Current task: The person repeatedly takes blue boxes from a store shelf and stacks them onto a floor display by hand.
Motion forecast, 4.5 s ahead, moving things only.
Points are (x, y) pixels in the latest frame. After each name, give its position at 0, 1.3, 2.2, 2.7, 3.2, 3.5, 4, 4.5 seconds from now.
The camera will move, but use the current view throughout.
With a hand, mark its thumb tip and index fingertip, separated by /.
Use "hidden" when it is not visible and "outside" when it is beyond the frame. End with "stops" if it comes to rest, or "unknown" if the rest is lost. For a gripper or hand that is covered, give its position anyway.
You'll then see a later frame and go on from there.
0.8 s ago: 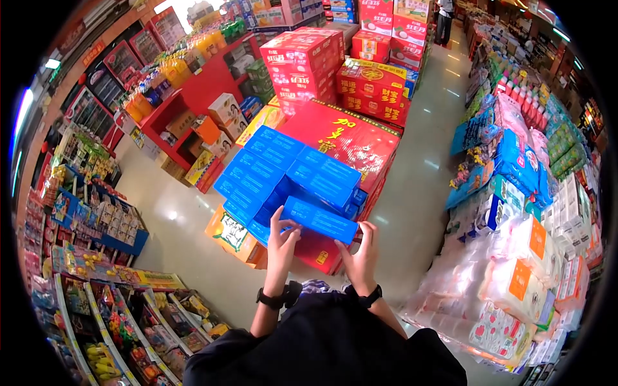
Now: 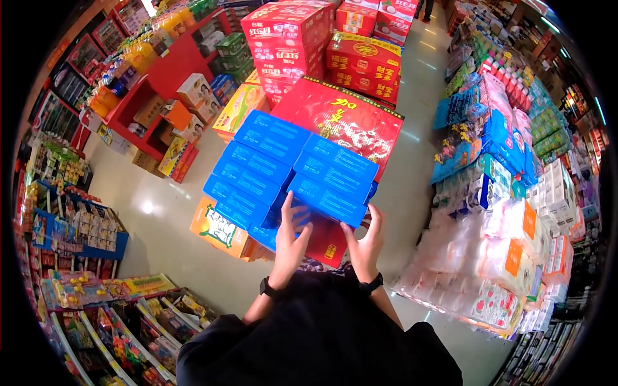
left hand: (309, 225)/(289, 192) (329, 265)/(330, 248) (366, 352)/(352, 342) outside outside outside outside outside
right hand: (343, 223)/(370, 204) (349, 245)/(358, 230) (341, 345)/(338, 342) outside outside outside outside outside

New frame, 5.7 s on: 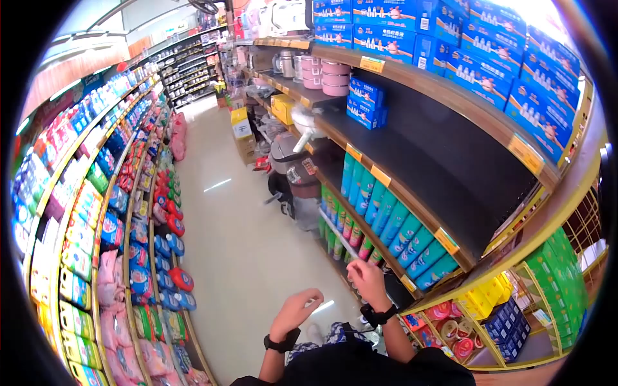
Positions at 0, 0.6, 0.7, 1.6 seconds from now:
left hand: (320, 301)/(320, 299) (317, 165)/(318, 166) (320, 145)/(319, 140) (342, 94)/(342, 86)
right hand: (349, 269)/(350, 270) (348, 155)/(350, 157) (346, 138)/(350, 137) (355, 113)/(370, 100)

